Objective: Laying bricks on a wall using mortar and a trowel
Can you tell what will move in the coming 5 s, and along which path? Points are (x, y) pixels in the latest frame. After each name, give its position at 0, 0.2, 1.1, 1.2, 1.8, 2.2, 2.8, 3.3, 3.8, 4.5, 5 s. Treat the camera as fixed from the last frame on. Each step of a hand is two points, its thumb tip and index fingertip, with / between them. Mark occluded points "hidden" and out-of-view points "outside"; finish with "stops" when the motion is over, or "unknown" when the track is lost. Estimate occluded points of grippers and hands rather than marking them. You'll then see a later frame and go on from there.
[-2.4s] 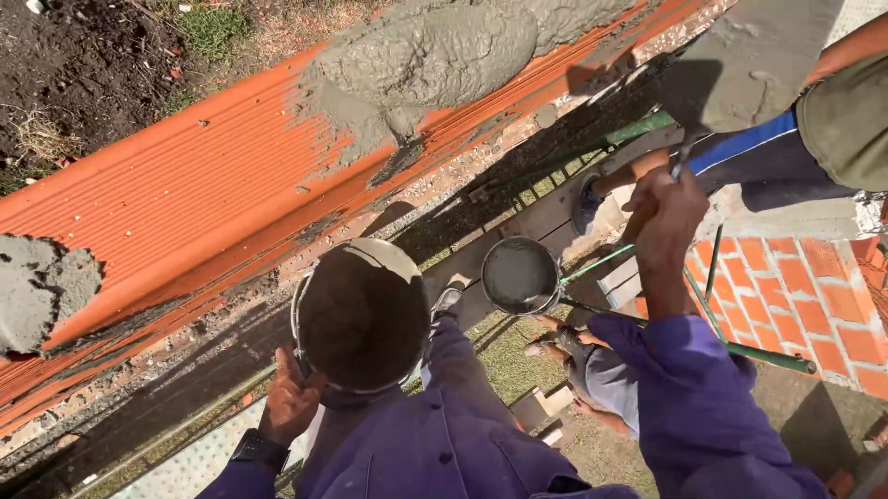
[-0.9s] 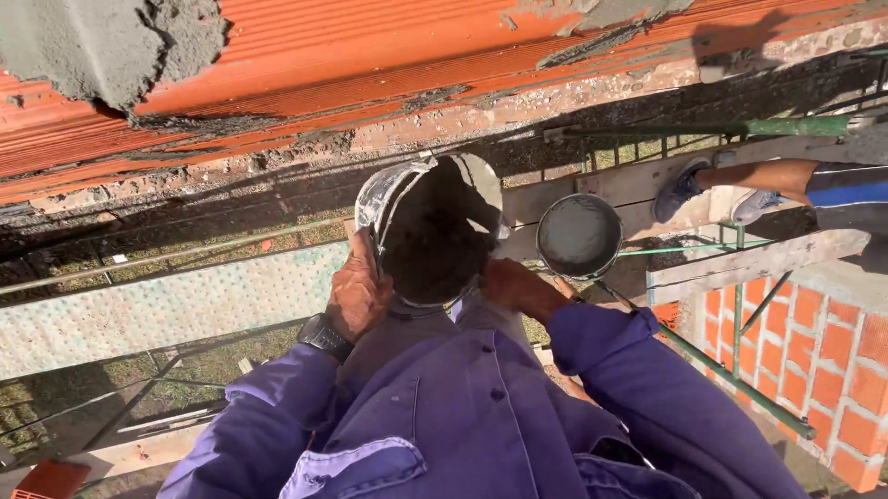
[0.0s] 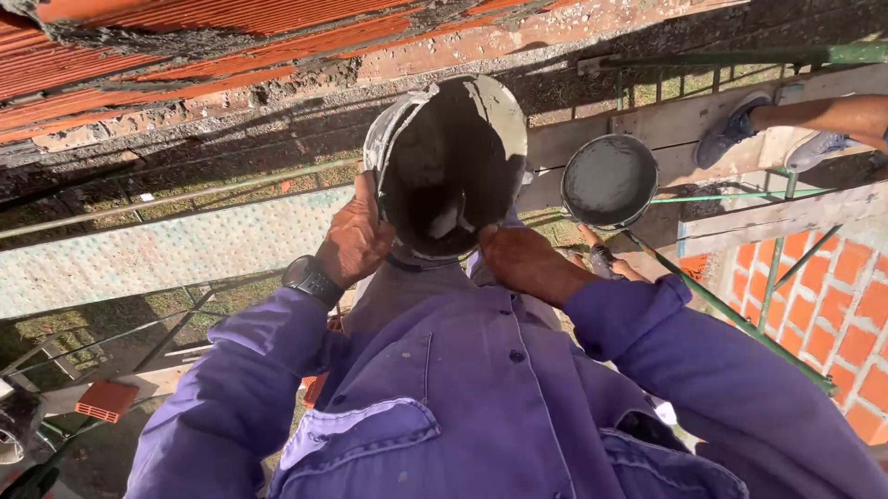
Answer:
steel trowel with wooden handle: (450, 219) (442, 150) (497, 180) (511, 204) (495, 214) (448, 225) outside outside (743, 247) (512, 379) (616, 260)
worn mortar-crusted bucket: (445, 166) (442, 167) (454, 180) (461, 185) (450, 192) (437, 163) (435, 174) (431, 162) (477, 136) (678, 373) (659, 269)
left hand: (386, 220)/(379, 171) (386, 229)/(382, 179) (410, 239)/(410, 188) (418, 248)/(415, 192) (423, 285)/(413, 218) (392, 247)/(375, 188) (361, 235)/(358, 201) (382, 220)/(365, 176) (480, 195)/(479, 166) (735, 412)/(693, 345) (432, 164)/(417, 150)
right hand: (494, 252)/(497, 239) (510, 235)/(515, 222) (507, 225)/(517, 218) (526, 234)/(537, 241) (514, 246)/(511, 241) (487, 273)/(499, 292) outside outside (666, 288)/(649, 312) (472, 381)/(465, 399) (586, 247)/(576, 250)

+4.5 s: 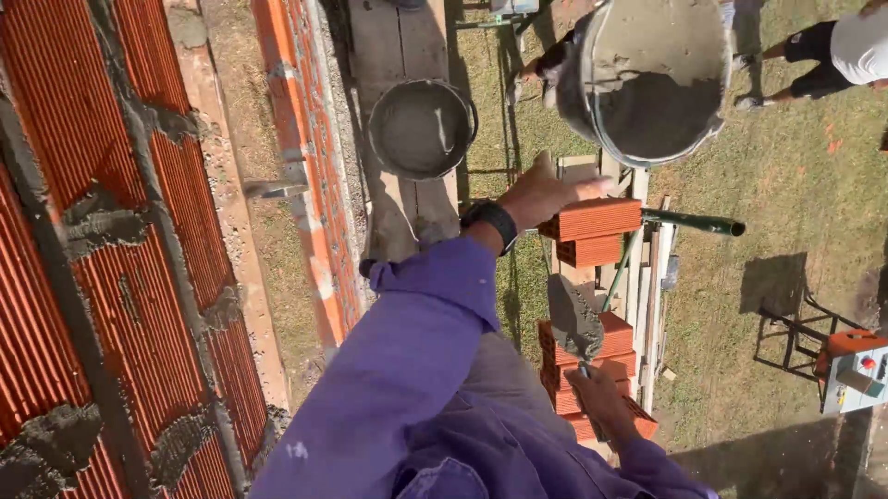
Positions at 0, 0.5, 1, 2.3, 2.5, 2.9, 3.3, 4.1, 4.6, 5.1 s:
steel trowel with wooden handle: (576, 326) (502, 130) (480, 109) (530, 227) (542, 221) (574, 138) (574, 39) (479, 187) (482, 196) (408, 179)
worn mortar-crusted bucket: (649, 76) (518, 81) hidden hidden hidden hidden hidden hidden hidden hidden
black mortar bucket: (420, 129) (420, 129) (400, 126) (425, 224) stops
hollow orange clay brick: hidden hidden hidden hidden outside outside outside (378, 214) (389, 232) (412, 290)
left hand: (590, 196)/(540, 168) (361, 344)/(352, 349) (377, 297)/(344, 279) (396, 239)/(373, 231) (398, 194)/(371, 182) outside outside (414, 286)/(289, 242) (382, 278)/(301, 224) (343, 250)/(365, 246)
right hand: (563, 374)/(576, 392) (481, 167)/(487, 172) (451, 117)/(445, 132) (518, 262)/(519, 270) (511, 262)/(512, 264) (530, 176)/(517, 175) (547, 72)/(502, 73) (446, 213)/(435, 221) (444, 237)/(441, 242) (471, 251)/(464, 251)

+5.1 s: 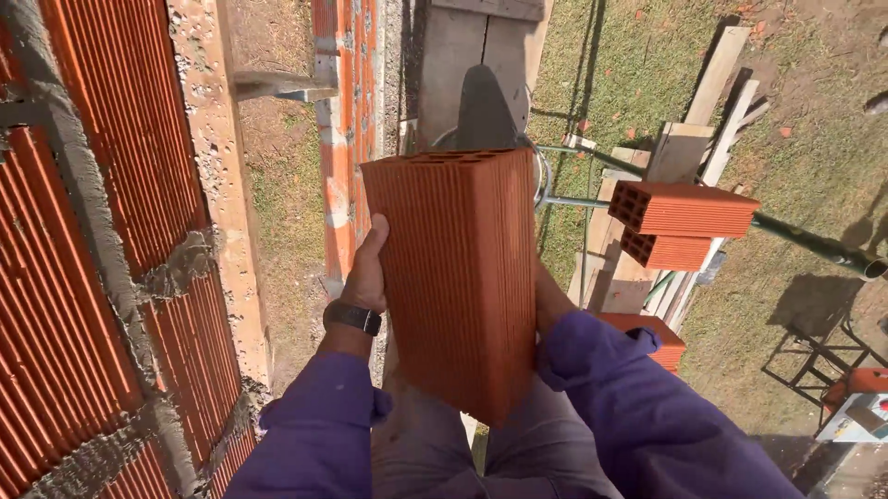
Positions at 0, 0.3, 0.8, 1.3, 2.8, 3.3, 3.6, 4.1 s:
steel trowel with wooden handle: (486, 118) (499, 124) (561, 176) (549, 182) (447, 191) (471, 196) (507, 198) (541, 300)
hollow orange clay brick: (455, 270) (466, 272) (424, 228) (397, 228) (394, 259) (407, 263) (424, 262) (439, 273)
left hand: (377, 215)/(408, 208) (404, 194)/(425, 213) (456, 259)/(350, 182) (400, 294)/(326, 211) (401, 313)/(346, 263) (405, 309)/(364, 261) (411, 319)/(368, 253) (444, 350)/(396, 256)
right hand: (552, 244)/(540, 239) (528, 233)/(515, 227) (491, 221)/(491, 201) (479, 245)/(468, 231) (467, 221)/(472, 237) (501, 232)/(502, 248) (540, 253)/(542, 272) (576, 327)/(578, 321)

